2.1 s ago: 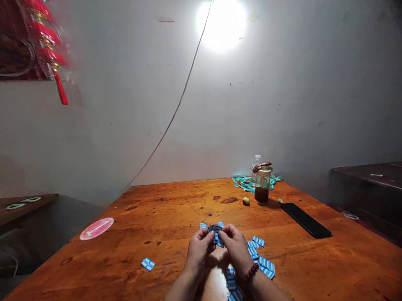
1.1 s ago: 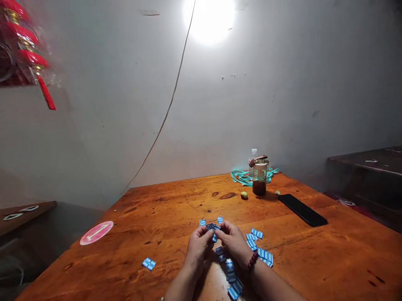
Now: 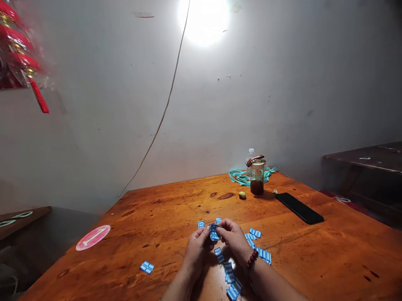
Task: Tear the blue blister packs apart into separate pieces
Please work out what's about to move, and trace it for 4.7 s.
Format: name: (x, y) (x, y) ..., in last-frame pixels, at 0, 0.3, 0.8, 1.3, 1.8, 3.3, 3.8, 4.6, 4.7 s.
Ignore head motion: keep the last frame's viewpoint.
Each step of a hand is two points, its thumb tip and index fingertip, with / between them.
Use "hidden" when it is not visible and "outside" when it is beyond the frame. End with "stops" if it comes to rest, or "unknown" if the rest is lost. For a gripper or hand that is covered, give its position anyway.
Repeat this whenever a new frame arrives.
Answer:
small stack of blue blister packs: (214, 232) (214, 235) (212, 235) (212, 238) (215, 229) (227, 213) (234, 217) (237, 217) (237, 217)
left hand: (210, 227)/(215, 233) (212, 229)/(216, 233) (211, 228)/(219, 230) (211, 230)/(215, 233) (213, 230)/(217, 230) (210, 226)/(212, 227) (209, 227)/(210, 227) (218, 233)/(219, 232) (218, 233)/(219, 233)
right hand: (217, 229)/(217, 230) (215, 231)/(213, 229) (215, 230)/(216, 230) (217, 233)/(210, 231) (218, 225)/(216, 223) (230, 211)/(230, 211) (235, 211)/(235, 213) (235, 239)/(235, 243) (236, 242)/(237, 246)

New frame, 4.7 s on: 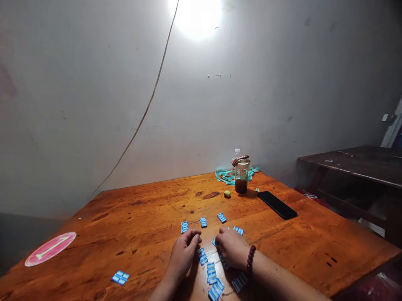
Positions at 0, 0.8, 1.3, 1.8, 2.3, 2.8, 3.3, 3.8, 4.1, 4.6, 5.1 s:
small stack of blue blister packs: hidden hidden hidden hidden hidden hidden (209, 239) (204, 241) (207, 245) (196, 237) (197, 238)
loose pile of blue blister packs: (222, 266) (222, 266) (222, 266) (224, 269) (222, 270) (218, 272) (220, 277) stops
left hand: (201, 235)/(202, 235) (202, 236)/(203, 236) (201, 237)/(203, 236) (204, 246)/(206, 246) (210, 253)/(209, 251) (202, 242)/(204, 247) (208, 239)/(209, 242) (206, 238)/(201, 241) (209, 242)/(208, 245) (197, 232)/(196, 235) (200, 234)/(199, 238)
right hand: (219, 242)/(220, 246) (227, 222)/(216, 218) (235, 220)/(228, 214) (226, 244)/(220, 235) (230, 258)/(225, 249) (214, 249)/(211, 245) (211, 237)/(213, 239) (208, 241)/(209, 234) (207, 240)/(210, 242) (209, 260)/(203, 254) (216, 243)/(208, 238)

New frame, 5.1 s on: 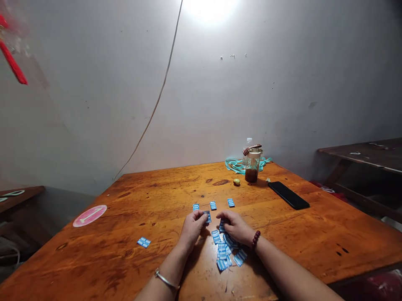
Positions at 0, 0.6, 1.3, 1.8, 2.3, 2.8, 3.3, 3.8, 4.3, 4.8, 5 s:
right hand: (225, 223)/(217, 219) (213, 213)/(208, 214) (219, 227)/(215, 228) (213, 215)/(213, 215) (214, 214)/(215, 218) (230, 216)/(228, 214) (222, 219)/(219, 223) (216, 221)/(218, 221) (218, 221)/(219, 220) (223, 238)/(221, 237) (224, 230)/(221, 229)

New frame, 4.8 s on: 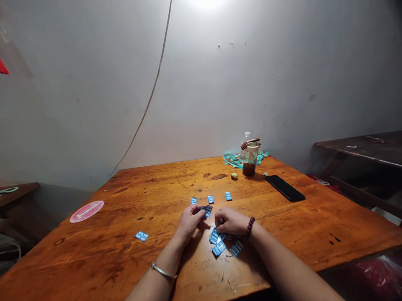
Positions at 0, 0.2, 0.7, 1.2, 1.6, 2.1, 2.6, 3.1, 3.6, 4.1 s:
right hand: (220, 230)/(218, 229) (221, 222)/(218, 222) (216, 209)/(214, 206) (212, 210)/(211, 209) (213, 209)/(213, 210) (213, 211)/(213, 208) (214, 212)/(215, 210) (214, 211)/(214, 211) (214, 212)/(213, 210) (211, 211)/(214, 209)

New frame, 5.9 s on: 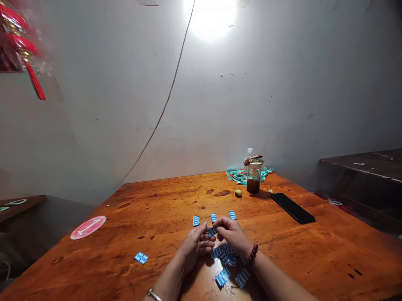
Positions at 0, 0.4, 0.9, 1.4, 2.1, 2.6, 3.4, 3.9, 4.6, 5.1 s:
small stack of blue blister packs: (212, 232) (213, 234) (210, 228) (213, 233) (193, 247) (194, 245) (195, 239) (195, 239) hidden hidden
left hand: (207, 224)/(212, 230) (210, 227)/(213, 233) (211, 226)/(211, 232) (207, 223)/(209, 225) (186, 213)/(188, 213) (190, 215)/(192, 216) (221, 253)/(224, 250) (222, 243)/(222, 248) (214, 227)/(214, 227) (215, 230)/(216, 234)
right hand: (217, 228)/(214, 227) (217, 229)/(216, 225) (217, 221)/(218, 225) (216, 227)/(219, 230) (201, 238)/(199, 241) (200, 238)/(197, 234) (238, 243)/(234, 243) (236, 246)/(234, 246) (211, 229)/(219, 231) (214, 232)/(220, 235)

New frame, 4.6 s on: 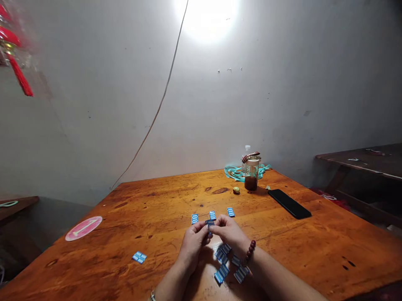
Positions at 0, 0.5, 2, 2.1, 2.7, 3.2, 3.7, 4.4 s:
small stack of blue blister packs: (210, 227) (212, 230) (214, 229) (214, 229) (212, 231) (216, 233) (206, 225) (206, 226)
left hand: (213, 226)/(213, 225) (214, 228)/(215, 232) (214, 226)/(217, 230) (214, 226)/(216, 230) (213, 226)/(213, 230) (216, 228)/(220, 233) (207, 222)/(207, 225) (207, 224)/(208, 225)
right hand: (209, 228)/(218, 229) (212, 230)/(218, 233) (214, 226)/(220, 236) (214, 227)/(220, 237) (216, 226)/(220, 234) (217, 223)/(222, 229) (218, 231)/(218, 229) (223, 240)/(221, 241)

